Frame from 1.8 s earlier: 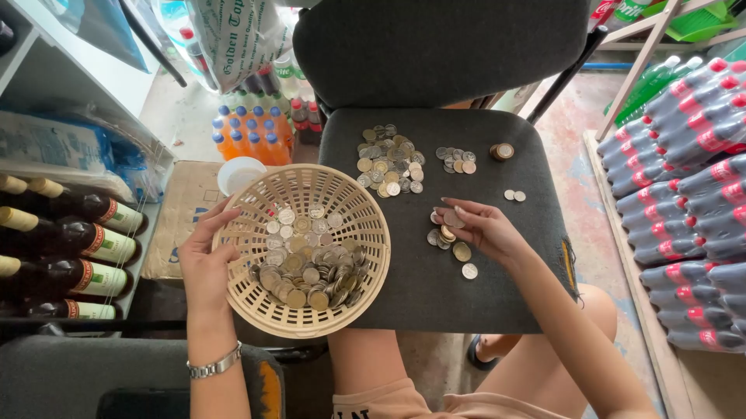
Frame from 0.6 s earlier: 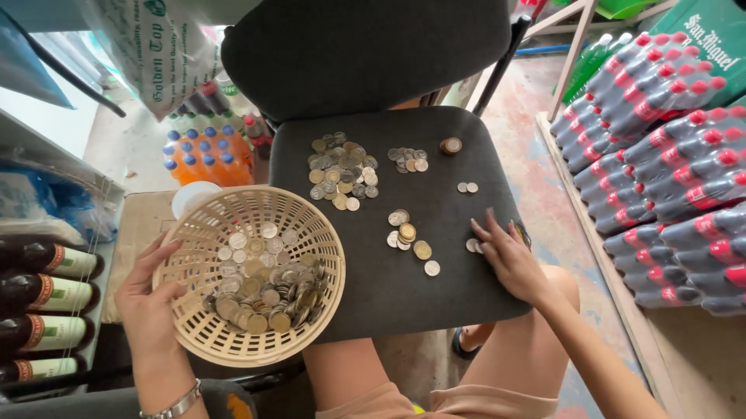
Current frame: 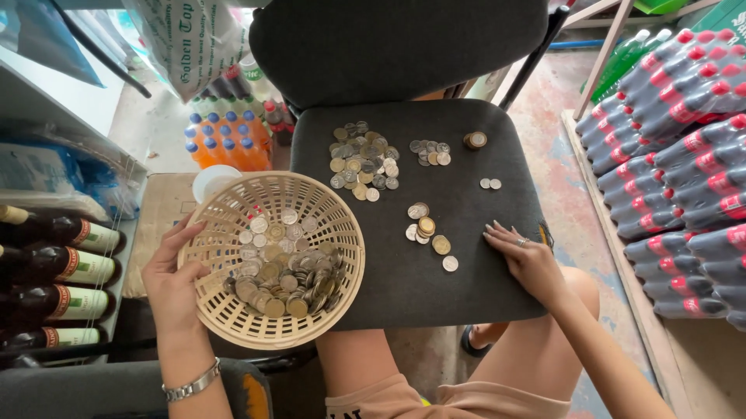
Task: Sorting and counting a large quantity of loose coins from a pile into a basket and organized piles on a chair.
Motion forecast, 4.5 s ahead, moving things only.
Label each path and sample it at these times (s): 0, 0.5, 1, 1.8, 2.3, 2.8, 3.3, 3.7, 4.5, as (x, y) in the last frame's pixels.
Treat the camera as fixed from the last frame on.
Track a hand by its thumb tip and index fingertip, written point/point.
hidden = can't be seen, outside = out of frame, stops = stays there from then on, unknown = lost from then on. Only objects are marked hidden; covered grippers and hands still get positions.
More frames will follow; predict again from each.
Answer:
small bunch of gold and silver coins: hidden (453, 261) (444, 248) (459, 224) (442, 241) (454, 206) (413, 190) hidden hidden
right hand: (498, 247)/(482, 239) (440, 271)/(455, 260) (442, 261)/(452, 245) (467, 216)/(454, 211) (433, 252)/(445, 235) (441, 188)/(438, 190) (404, 184)/(411, 194) (351, 150)/(351, 135) (434, 239)/(441, 228)

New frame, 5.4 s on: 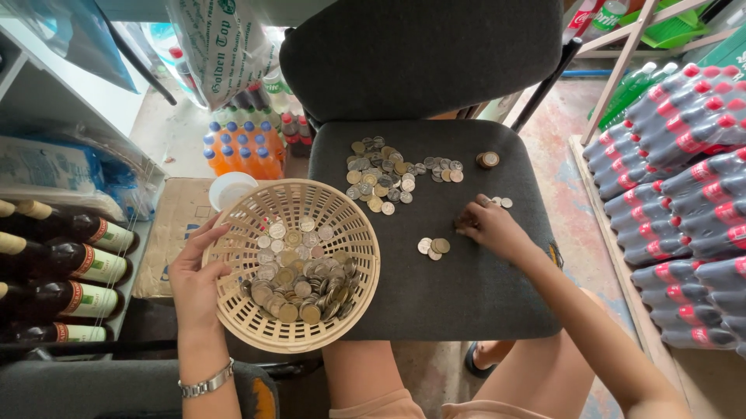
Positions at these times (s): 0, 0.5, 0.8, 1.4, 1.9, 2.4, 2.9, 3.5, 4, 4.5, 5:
bronze-rimmed coin: (463, 223) (459, 227) (474, 204) (488, 155) hidden hidden hidden hidden hidden hidden hidden
gold coin: (441, 246) (441, 246) (441, 246) (441, 246) (441, 246) (441, 246) hidden hidden (440, 246) (412, 201) hidden
right hand: (462, 232)/(465, 220) (459, 242)/(461, 222) (470, 212)/(469, 196) (472, 162)/(478, 139) (479, 167)/(474, 157) (451, 154)/(450, 132) (367, 194)/(386, 155) (348, 196)/(362, 162) (435, 260)/(440, 234) (408, 200)/(409, 192) (449, 223)/(448, 214)

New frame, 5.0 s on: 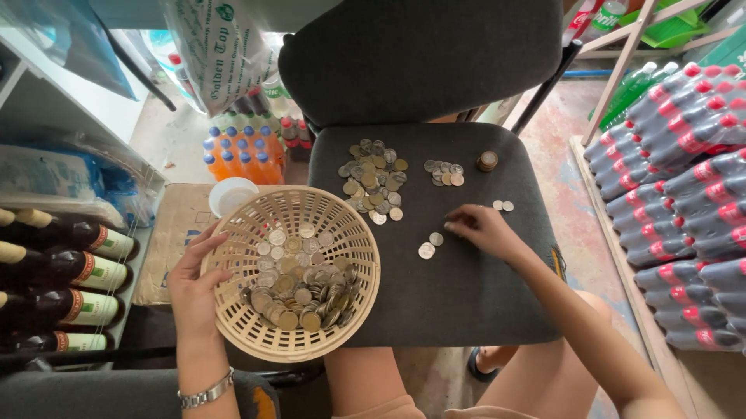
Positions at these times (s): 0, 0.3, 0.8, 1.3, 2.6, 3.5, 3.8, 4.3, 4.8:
handful of mixed coins: hidden hidden hidden hidden hidden (307, 296) (313, 306) (390, 218) (453, 249)
left hand: (232, 278)/(226, 238) (231, 277)/(225, 238) (231, 277)/(224, 237) (234, 278)/(228, 237) (237, 273)/(242, 236) (237, 269)/(239, 236) (237, 273)/(242, 239) (238, 274)/(235, 234) (236, 274)/(231, 232)
right hand: (448, 228)/(448, 219) (439, 253)/(438, 236) (431, 264)/(434, 254) (430, 264)/(432, 248) (259, 283)/(261, 230) (307, 334)/(289, 278) (310, 326)/(309, 286) (363, 228)/(368, 231) (441, 242)/(439, 249)

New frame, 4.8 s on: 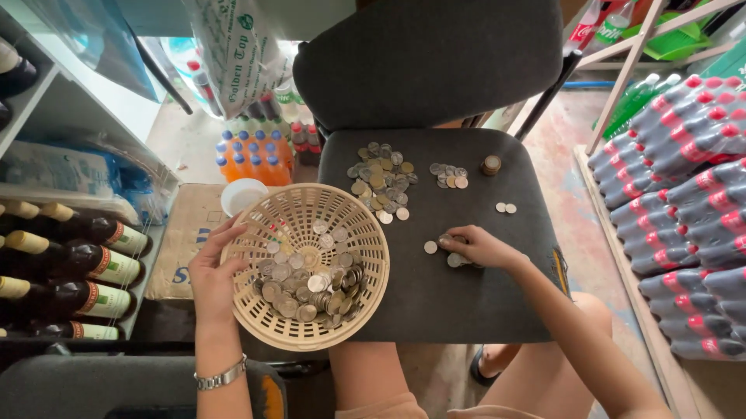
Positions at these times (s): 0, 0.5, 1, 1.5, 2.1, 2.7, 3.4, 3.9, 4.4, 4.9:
handful of mixed coins: (456, 250) (459, 244) (456, 198) (490, 211) (461, 226) hidden hidden (458, 191) (466, 214) (463, 213)
right hand: (444, 243)/(442, 250) (451, 236)/(450, 241) (452, 197)/(455, 199) (495, 194)/(478, 190) (457, 205)/(446, 207) (381, 340)/(369, 330) (356, 326)/(365, 332) (451, 188)/(453, 184) (457, 189)/(457, 199) (456, 205)/(452, 202)

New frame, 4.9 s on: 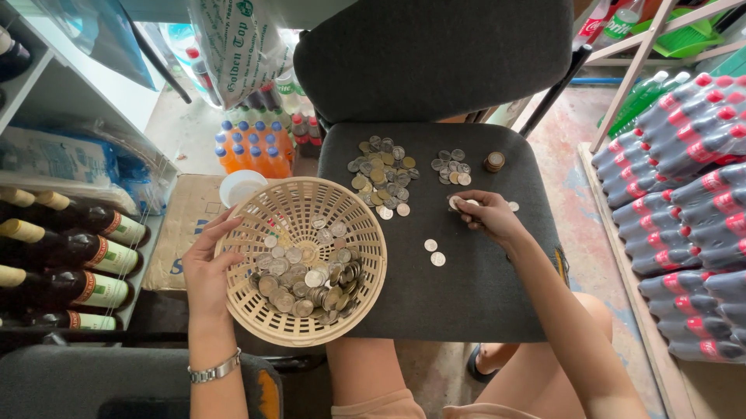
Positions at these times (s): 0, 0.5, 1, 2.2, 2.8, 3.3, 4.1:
handful of mixed coins: (464, 208) (427, 197) (414, 198) (436, 209) (438, 215) (433, 213) hidden
right hand: (457, 201)/(453, 197) (418, 186)/(412, 179) (409, 188)/(402, 172) (429, 189)/(425, 202) (430, 202)/(417, 188) (417, 199)/(417, 206) (411, 230)/(411, 225)

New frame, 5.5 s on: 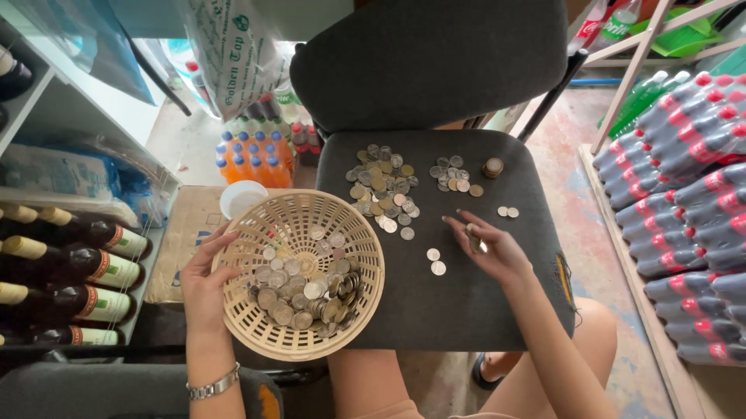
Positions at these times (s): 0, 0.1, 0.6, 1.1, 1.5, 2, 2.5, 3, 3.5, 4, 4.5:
handful of mixed coins: (476, 237) (486, 241) (474, 230) (460, 217) (419, 213) (429, 213) (439, 220) (423, 205) (435, 215) (502, 211) (541, 209)
right hand: (472, 230)/(462, 211) (481, 231)/(471, 211) (463, 200)/(467, 178) (457, 207)/(451, 219) (406, 218)/(415, 219) (433, 183)/(410, 195) (433, 216)/(422, 210) (424, 172)/(403, 177) (439, 221)/(417, 184) (496, 215)/(484, 183) (535, 213)/(528, 177)

